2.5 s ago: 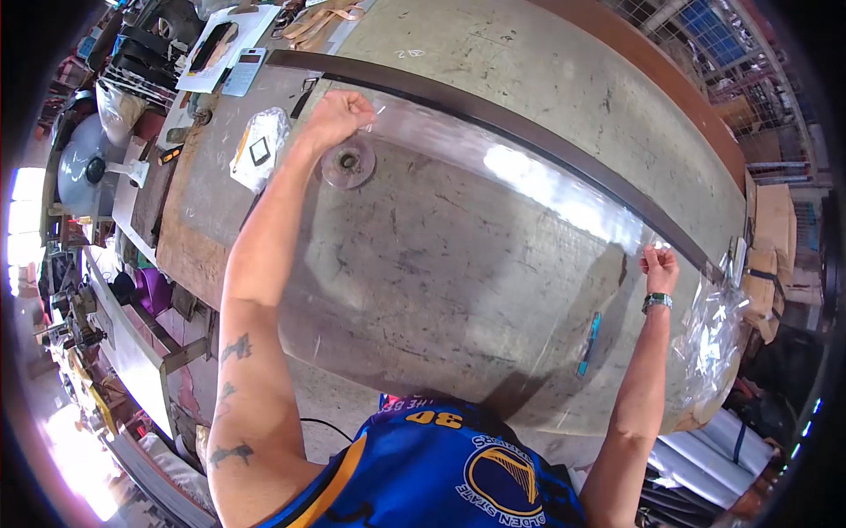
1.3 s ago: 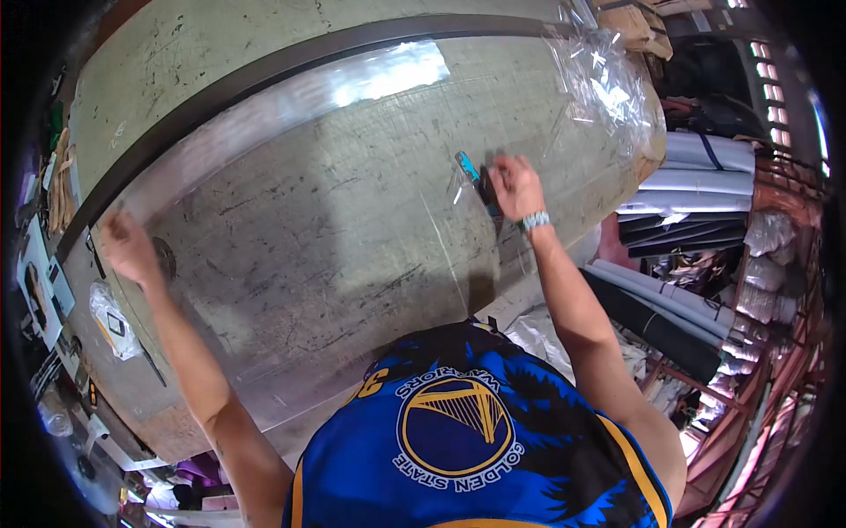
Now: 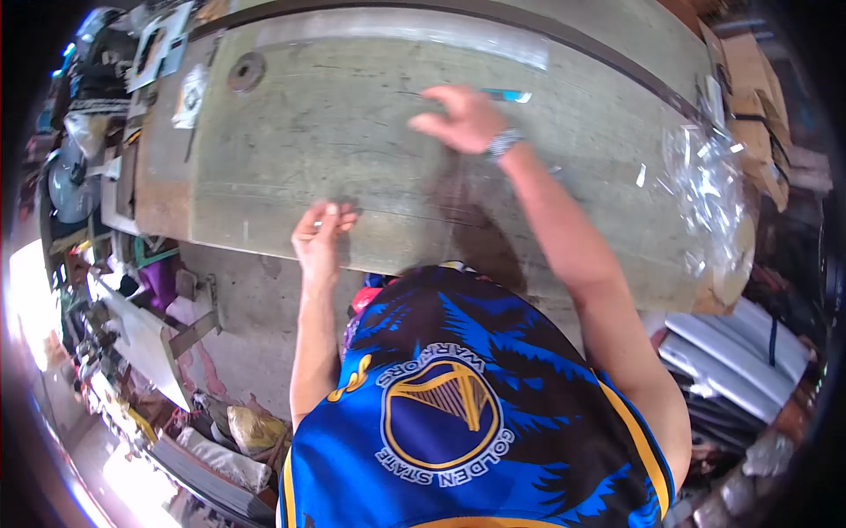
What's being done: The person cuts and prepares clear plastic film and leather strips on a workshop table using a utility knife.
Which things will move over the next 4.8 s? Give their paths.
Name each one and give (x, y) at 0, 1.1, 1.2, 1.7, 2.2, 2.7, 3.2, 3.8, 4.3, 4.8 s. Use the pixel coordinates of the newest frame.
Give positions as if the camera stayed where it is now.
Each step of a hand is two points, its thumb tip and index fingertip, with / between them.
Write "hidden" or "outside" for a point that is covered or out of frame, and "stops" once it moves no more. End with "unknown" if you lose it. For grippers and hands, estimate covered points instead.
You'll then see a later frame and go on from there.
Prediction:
clear plastic film strip: (430, 201) (350, 170) (362, 167) (426, 157) (479, 174) (475, 204) (470, 191) (476, 215) (418, 214) (352, 194)
left hand: (332, 206)/(337, 204) (217, 162)/(220, 171) (217, 160)/(219, 170) (484, 200)/(495, 172) (483, 171)/(485, 168) (485, 211)/(496, 159) (416, 195)/(426, 192) (448, 226)/(460, 206) (323, 230)/(333, 226) (239, 202)/(239, 200)
right hand: (424, 127)/(431, 101) (514, 198)/(507, 176) (524, 192)/(518, 175) (527, 177)/(522, 167) (532, 176)/(527, 159) (511, 189)/(515, 187) (516, 201)/(521, 202) (489, 207)/(495, 213) (508, 187)/(512, 194) (504, 186)/(511, 193)

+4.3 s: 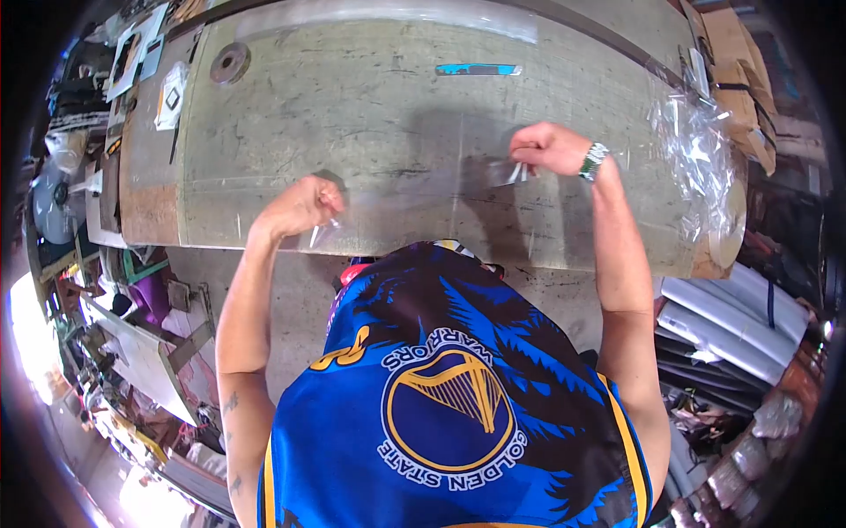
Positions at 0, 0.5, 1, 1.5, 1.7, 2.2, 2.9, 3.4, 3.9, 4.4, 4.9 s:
clear plastic film strip: (423, 189) (352, 175) (300, 152) (279, 146) (274, 144) (272, 140) (281, 139) (323, 137) (326, 134) (380, 125) (398, 125)
left hand: (323, 215)/(334, 210) (230, 196)/(230, 193) (192, 158)/(190, 159) (180, 151)/(175, 151) (177, 148)/(175, 149) (176, 147)/(173, 148) (176, 149)/(174, 150) (179, 146)/(179, 148) (180, 144)/(178, 147) (281, 101)/(267, 86) (450, 136)/(476, 134)
right hand: (512, 157)/(516, 164) (506, 157)/(513, 164) (474, 147)/(482, 150) (464, 150)/(470, 149) (465, 150)/(468, 147) (462, 149)/(466, 147) (467, 152)/(477, 147) (484, 146)/(494, 145) (487, 140)/(500, 139) stops

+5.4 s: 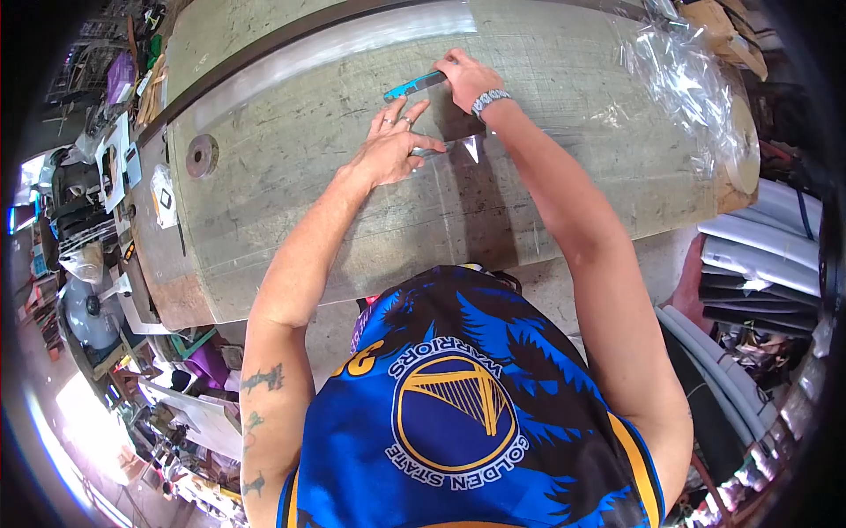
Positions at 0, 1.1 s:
blue utility knife: (423, 82) (484, 214)
clear plastic film strip: (364, 165) (376, 177)
right hand: (452, 78)/(441, 69) (460, 195)/(463, 198)

